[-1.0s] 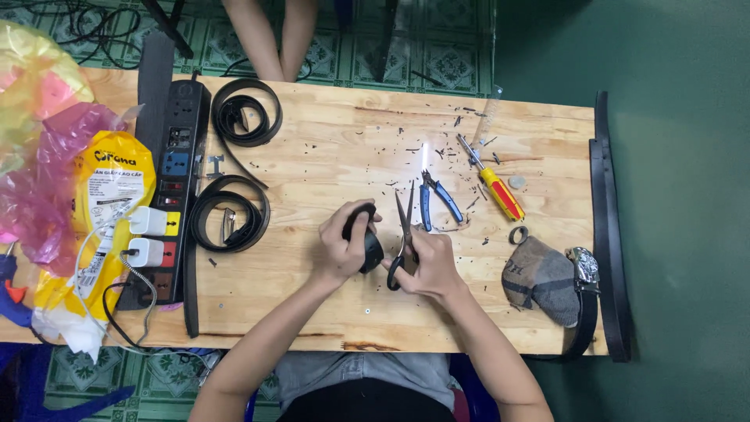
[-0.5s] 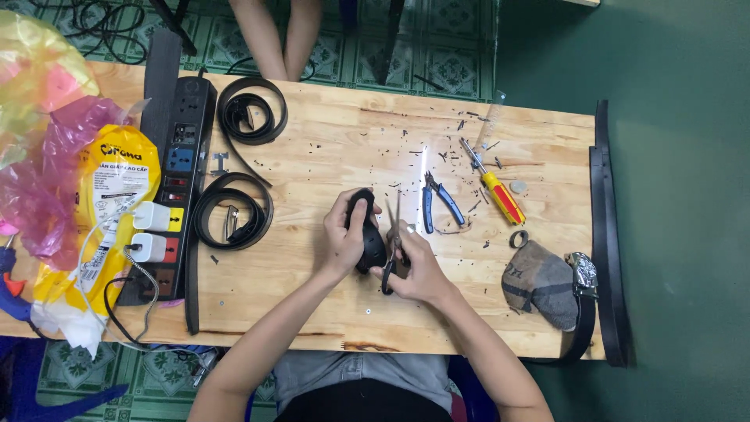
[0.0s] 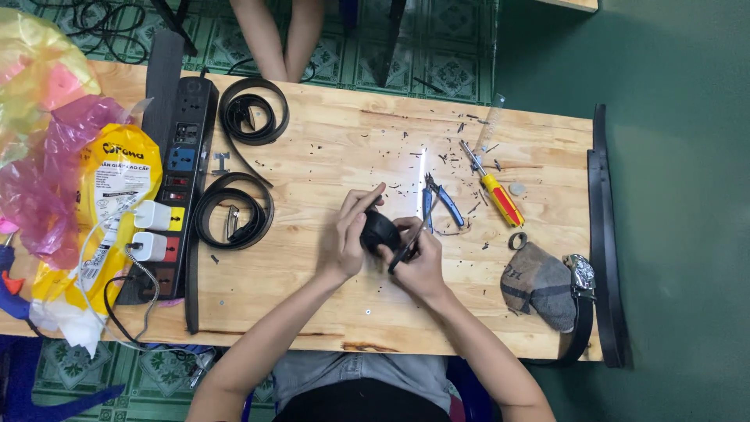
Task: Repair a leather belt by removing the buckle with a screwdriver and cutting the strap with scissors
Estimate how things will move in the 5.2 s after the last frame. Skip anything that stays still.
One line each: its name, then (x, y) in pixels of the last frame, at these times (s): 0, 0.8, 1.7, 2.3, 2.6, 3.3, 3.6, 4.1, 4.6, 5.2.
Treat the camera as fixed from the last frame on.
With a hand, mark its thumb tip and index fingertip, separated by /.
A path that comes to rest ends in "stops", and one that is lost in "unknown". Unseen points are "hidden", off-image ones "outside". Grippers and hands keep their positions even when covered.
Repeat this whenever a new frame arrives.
black-handled scissors: (407, 246) (425, 224) (404, 227) (397, 236) (394, 236) (395, 235) (397, 237) (404, 235) (395, 238) (395, 239)
rolled black leather belt strap: (377, 232) (376, 235) (354, 216) (365, 226) (367, 228) (370, 230) (373, 231) (367, 226) (369, 232) (372, 230)
left hand: (360, 210)/(383, 185) (395, 227)/(401, 208) (360, 202)/(370, 185) (375, 215)/(385, 198) (380, 217)/(388, 203) (382, 220)/(391, 212) (383, 219)/(390, 216) (377, 214)/(387, 199) (383, 223)/(391, 212) (382, 219)/(388, 217)
right hand: (378, 245)/(404, 249) (392, 237)/(419, 237) (390, 235)/(420, 236) (374, 252)/(398, 248) (379, 258)/(400, 254) (378, 257)/(399, 255) (379, 255)/(400, 256) (384, 250)/(403, 253) (378, 258)/(401, 255) (383, 264)/(403, 264)

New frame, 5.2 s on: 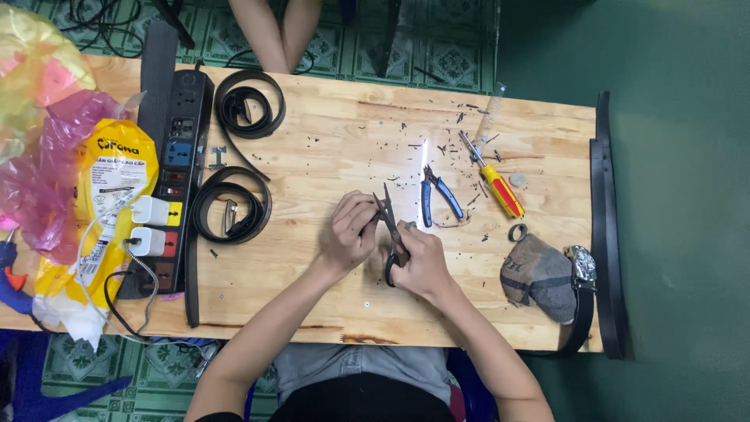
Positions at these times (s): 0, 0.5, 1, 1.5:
left hand: (377, 211)/(384, 209) (377, 206)/(385, 202) (371, 203)/(378, 192) (365, 204)/(373, 201)
right hand: (381, 256)/(401, 256) (388, 248)/(398, 252) (378, 248)/(397, 250) (399, 254)/(399, 251)

